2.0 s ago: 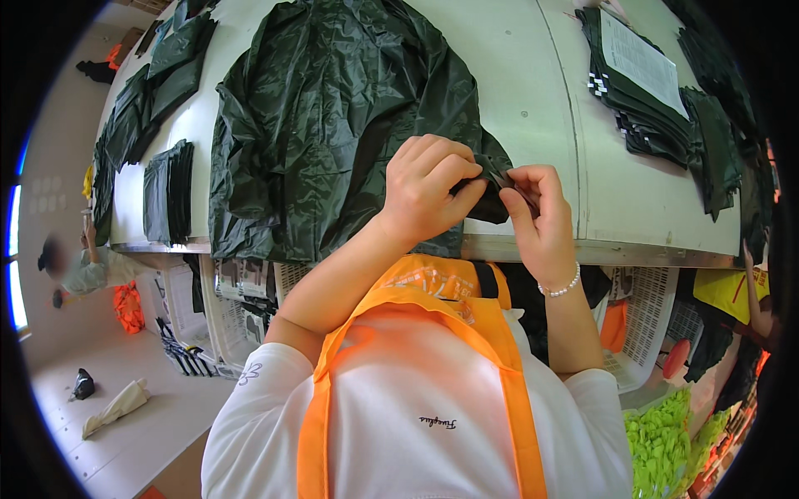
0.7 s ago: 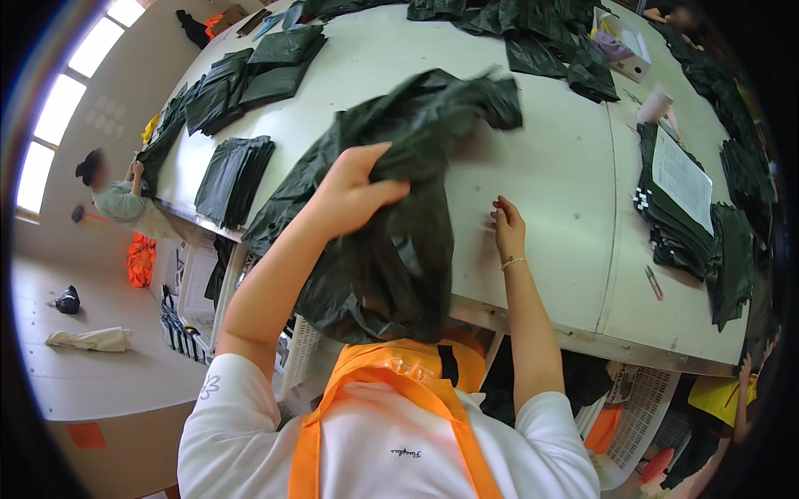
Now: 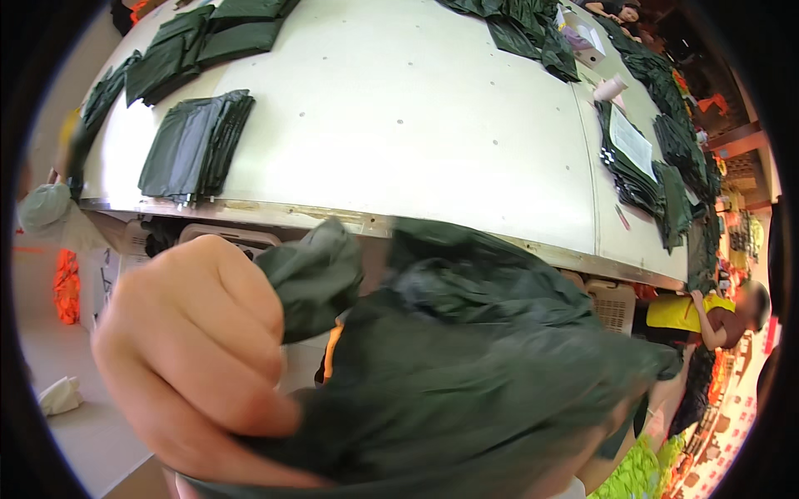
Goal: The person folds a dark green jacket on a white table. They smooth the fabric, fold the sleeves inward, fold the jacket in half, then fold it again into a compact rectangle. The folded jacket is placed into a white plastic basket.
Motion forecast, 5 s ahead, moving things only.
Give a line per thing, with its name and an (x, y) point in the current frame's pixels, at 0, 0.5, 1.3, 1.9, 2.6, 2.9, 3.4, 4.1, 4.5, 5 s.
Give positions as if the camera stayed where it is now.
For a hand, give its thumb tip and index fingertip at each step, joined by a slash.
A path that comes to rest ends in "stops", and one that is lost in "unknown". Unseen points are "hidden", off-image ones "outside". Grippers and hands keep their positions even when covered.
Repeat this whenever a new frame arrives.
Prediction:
dark green jacket: (462, 368) (490, 156) (416, 137) (431, 124) (434, 112) (404, 111) (409, 128) (423, 149) (418, 152) (426, 126)
left hand: outside/(298, 469) (271, 309)/(275, 280) (221, 135)/(214, 133) (376, 53)/(377, 63) (358, 37)/(341, 29) (321, 147)/(300, 124) (326, 103)/(307, 85) (266, 218)/(249, 225) (261, 242)/(271, 248) (238, 113)/(258, 119)
right hand: (684, 329)/(686, 315) (609, 8)/outside (497, 115)/(502, 97) (499, 116)/(504, 97) (491, 110)/(497, 90) (502, 113)/(512, 95) (505, 126)/(519, 116) (527, 243)/(537, 212) (537, 278)/(539, 254) (597, 194)/(596, 192)

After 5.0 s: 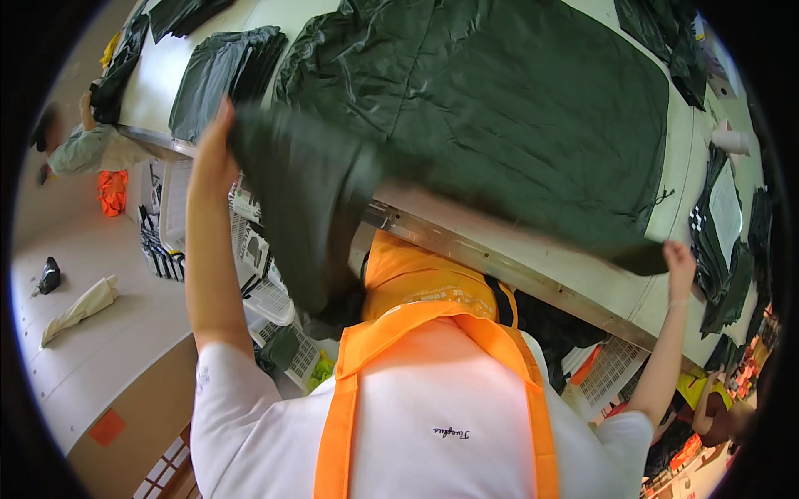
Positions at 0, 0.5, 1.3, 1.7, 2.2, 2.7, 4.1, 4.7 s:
dark green jacket: (468, 125) (486, 76) (479, 88) (466, 94) (444, 84) (432, 92) (492, 74) (485, 88)
left hand: (216, 105)/(244, 104) (315, 98)/(304, 98) (444, 108)/(440, 52) unknown
right hand: (666, 247)/(667, 242) (663, 232)/(649, 230) (559, 146)/(560, 132) (450, 107)/(453, 98) (530, 299)/(535, 290) (548, 181)/(519, 162) (614, 172)/(624, 151) (615, 60)/(621, 55)

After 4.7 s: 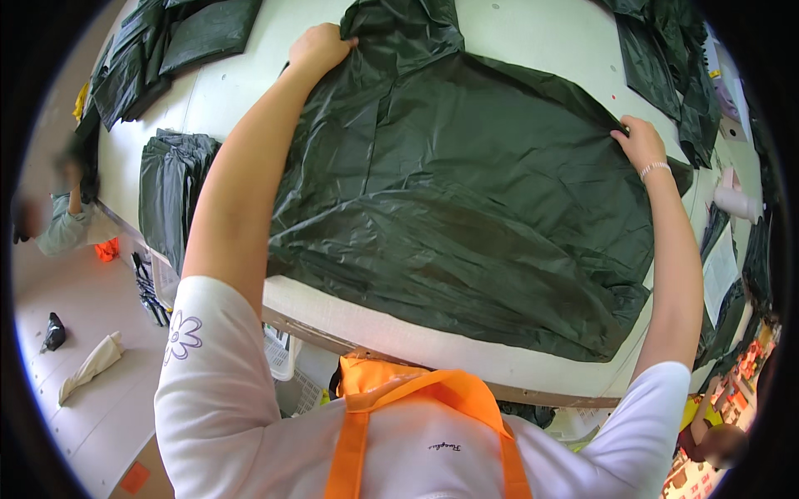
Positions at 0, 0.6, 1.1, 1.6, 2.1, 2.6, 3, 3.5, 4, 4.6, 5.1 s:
dark green jacket: (456, 206) (442, 262) (367, 288) (384, 280) (425, 351) (469, 266) (474, 295) (486, 287) (477, 290) (429, 282) (420, 286)
left hand: (358, 39)/(331, 42) (308, 282)/(300, 254) (336, 320)/(321, 290) (334, 318)/(318, 305) (283, 208)/(274, 182) (312, 226)/(301, 188) (376, 238)/(349, 193) (522, 336)/(561, 292) (531, 331)/(556, 283) (525, 244)/(524, 255) (484, 245)/(498, 262)
right hand: (617, 134)/(625, 126) (564, 342)/(560, 317) (335, 130)/(318, 117) (698, 65)/(687, 56) unknown

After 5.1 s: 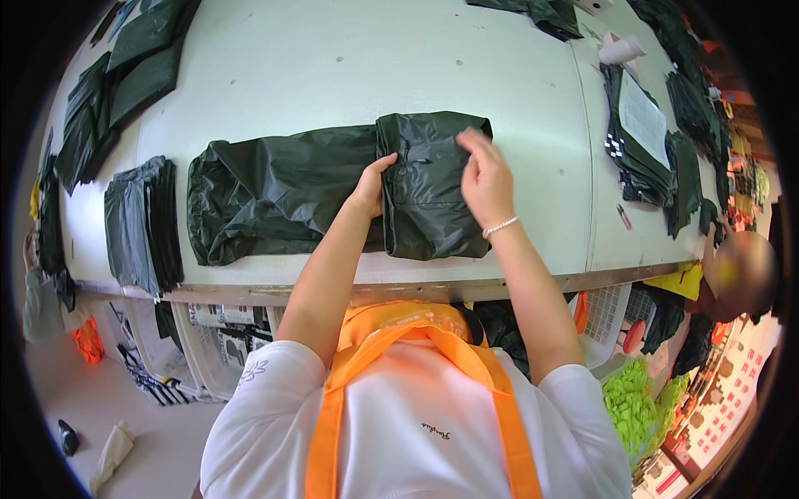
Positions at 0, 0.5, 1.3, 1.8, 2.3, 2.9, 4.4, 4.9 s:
dark green jacket: (343, 190) (335, 189) (312, 196) (304, 201) (300, 207) (310, 229) (249, 217) (246, 213)
folded dark green garment: (145, 85) (145, 85) (145, 85) (145, 85) (145, 85) (139, 92) (319, 202) (320, 206)
left hand: (394, 156)/(414, 167) (369, 147)/(389, 150) (376, 175)/(342, 128) (384, 209)/(367, 160) (391, 222)/(383, 170) (393, 245)/(389, 193) (257, 200)/(220, 183) (202, 255)/(206, 259)
right hand: (463, 157)/(474, 122) (480, 112)/(480, 94) (390, 176)/(390, 142) (439, 158)/(438, 122) (405, 126)/(416, 127) (185, 55)/(192, 58) (423, 184)/(433, 141) (376, 209)/(370, 171)

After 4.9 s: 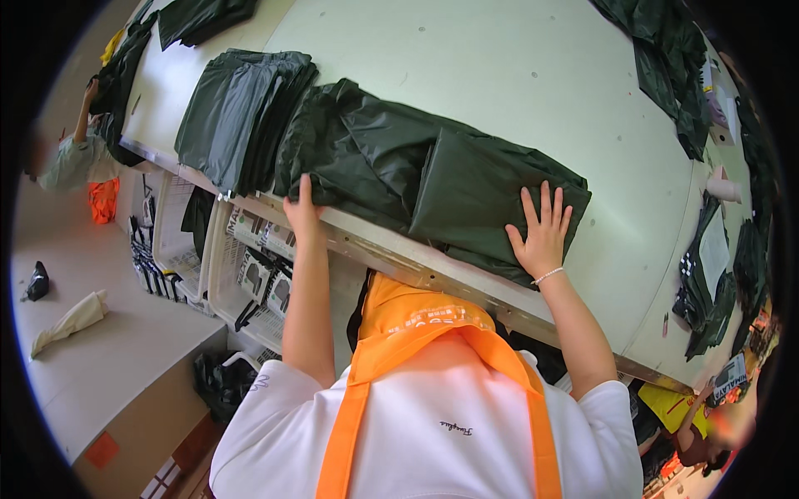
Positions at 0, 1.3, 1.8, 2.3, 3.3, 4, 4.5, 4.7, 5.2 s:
dark green jacket: (381, 162) (516, 247) (532, 264) (525, 256) (518, 253) (512, 261) (503, 251) (494, 237) (431, 132)
left hand: (303, 178)/(298, 183) (480, 278)/(491, 249) (523, 274)/(541, 232) (518, 294)/(524, 241) (510, 282)/(505, 228) (475, 306)/(448, 270) (460, 305)/(438, 265) (456, 290)/(420, 254) (448, 233)/(448, 211)
right hand: (510, 225)/(524, 191) (541, 289)/(550, 282) (548, 320)/(555, 314) (520, 267)/(547, 237) (548, 249)/(579, 237) (530, 286)/(557, 267) (502, 300)/(565, 264) (494, 279)/(559, 254) (410, 197)/(445, 154)

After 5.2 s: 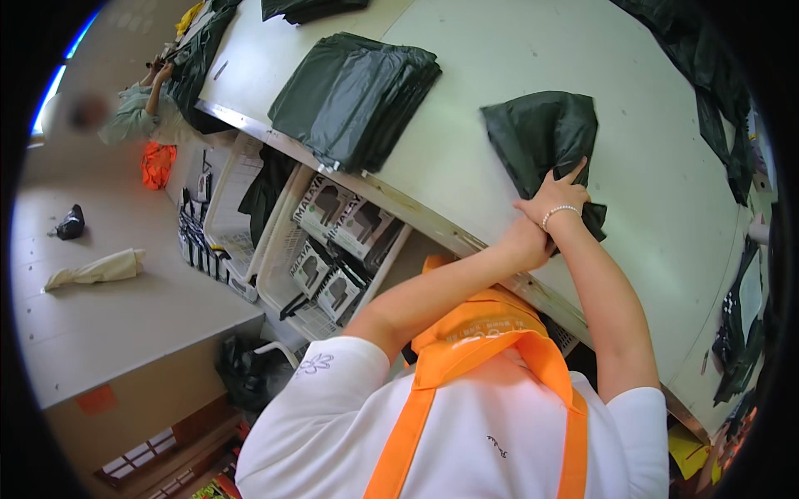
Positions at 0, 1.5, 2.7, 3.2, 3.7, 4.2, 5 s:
dark green jacket: (549, 147) (582, 283) (583, 303) (561, 290) (601, 261) (576, 220) (603, 217)
dark green storage pouch: (347, 99) (569, 165) (589, 182) (629, 193) (660, 214) (614, 174) (632, 172)
left hand: (555, 241)/(556, 222) (567, 192)/(565, 191) (604, 278)/(595, 256) (608, 288)/(629, 282) (564, 243)/(591, 229) (574, 244)/(576, 233) (577, 285)/(569, 276)
right hand: (522, 203)/(555, 170) (575, 366)/(595, 322) (582, 284)/(599, 269) (587, 254)/(595, 239) (636, 232)/(639, 221) (613, 232)/(613, 205) (601, 254)/(599, 242)

